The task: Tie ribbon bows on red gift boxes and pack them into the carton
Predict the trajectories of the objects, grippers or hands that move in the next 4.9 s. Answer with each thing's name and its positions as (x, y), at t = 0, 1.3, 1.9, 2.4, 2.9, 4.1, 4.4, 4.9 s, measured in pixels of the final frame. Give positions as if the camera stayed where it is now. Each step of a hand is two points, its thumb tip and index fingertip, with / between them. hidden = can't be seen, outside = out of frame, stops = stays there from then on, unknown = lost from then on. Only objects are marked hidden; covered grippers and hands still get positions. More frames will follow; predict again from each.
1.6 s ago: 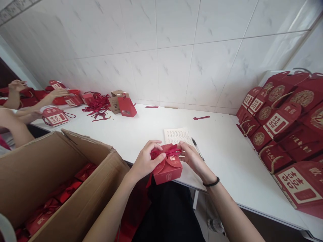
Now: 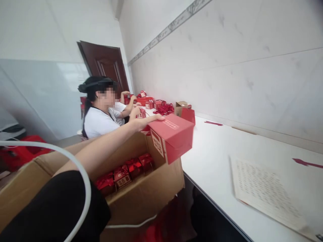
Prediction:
red gift box with ribbon bow: hidden (111, 170) (84, 199) (91, 193) hidden hidden hidden hidden
handwritten paper pad: (265, 193) (265, 193) (265, 193) (265, 193) (265, 193) (257, 175) stops

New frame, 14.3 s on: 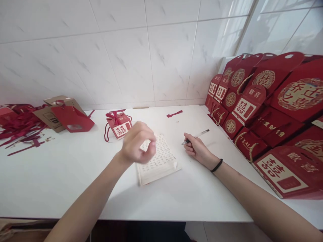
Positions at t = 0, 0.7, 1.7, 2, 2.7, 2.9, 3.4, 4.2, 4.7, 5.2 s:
red gift box with bow and cord handle: (120, 126) (120, 126) (120, 126) (120, 126) (120, 126) (120, 126) (121, 125) (134, 122) (167, 133) (170, 144)
clear pen with black cap: (196, 137) (186, 158) (185, 160) (186, 159) (206, 140) (199, 142) (191, 147) (187, 148) (175, 155) hidden
handwritten paper pad: (158, 161) (166, 157) (163, 157) (162, 157) (165, 165) stops
left hand: (153, 139)/(153, 138) (164, 153)/(165, 145) (167, 155)/(166, 144) (167, 154)/(166, 144) (157, 145)/(158, 143) (131, 130)/(129, 123) (123, 130)/(107, 122) (141, 131)/(121, 118) (172, 149)/(154, 128) (161, 147)/(152, 136)
right hand: (182, 134)/(186, 141) (161, 158)/(170, 163) (166, 164)/(175, 171) (167, 164)/(176, 171) (186, 133)/(186, 137) (186, 134)/(184, 140) (187, 140)/(183, 136) (188, 143)/(179, 139) (180, 139)/(181, 147) (184, 132)/(185, 141)

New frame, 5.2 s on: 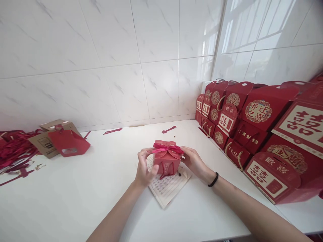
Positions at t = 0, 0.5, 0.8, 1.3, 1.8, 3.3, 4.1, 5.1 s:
red gift box with bow and cord handle: (167, 159) (164, 163) (167, 164) (167, 165) stops
left hand: (158, 162)/(150, 152) (163, 146)/(163, 148) (168, 157)/(166, 156) (167, 153)/(167, 152) (168, 154)/(171, 152) (167, 153)/(169, 155) (167, 151)/(168, 154) (167, 151)/(169, 153)
right hand: (179, 146)/(181, 154) (176, 148)/(179, 156) (179, 143)/(178, 152) (179, 143)/(181, 157) (179, 152)/(180, 157) (177, 154)/(175, 151) stops

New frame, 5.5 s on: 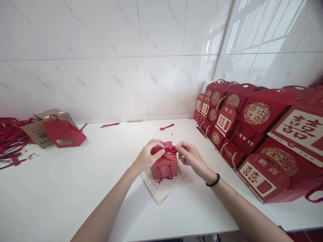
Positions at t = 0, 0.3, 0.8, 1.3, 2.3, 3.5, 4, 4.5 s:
right hand: (174, 144)/(178, 151) (175, 148)/(176, 146) (174, 149)/(174, 148) (174, 145)/(176, 148) (176, 153)/(174, 147) (175, 145)/(177, 148) (174, 148)/(181, 152) (174, 148)/(177, 146)

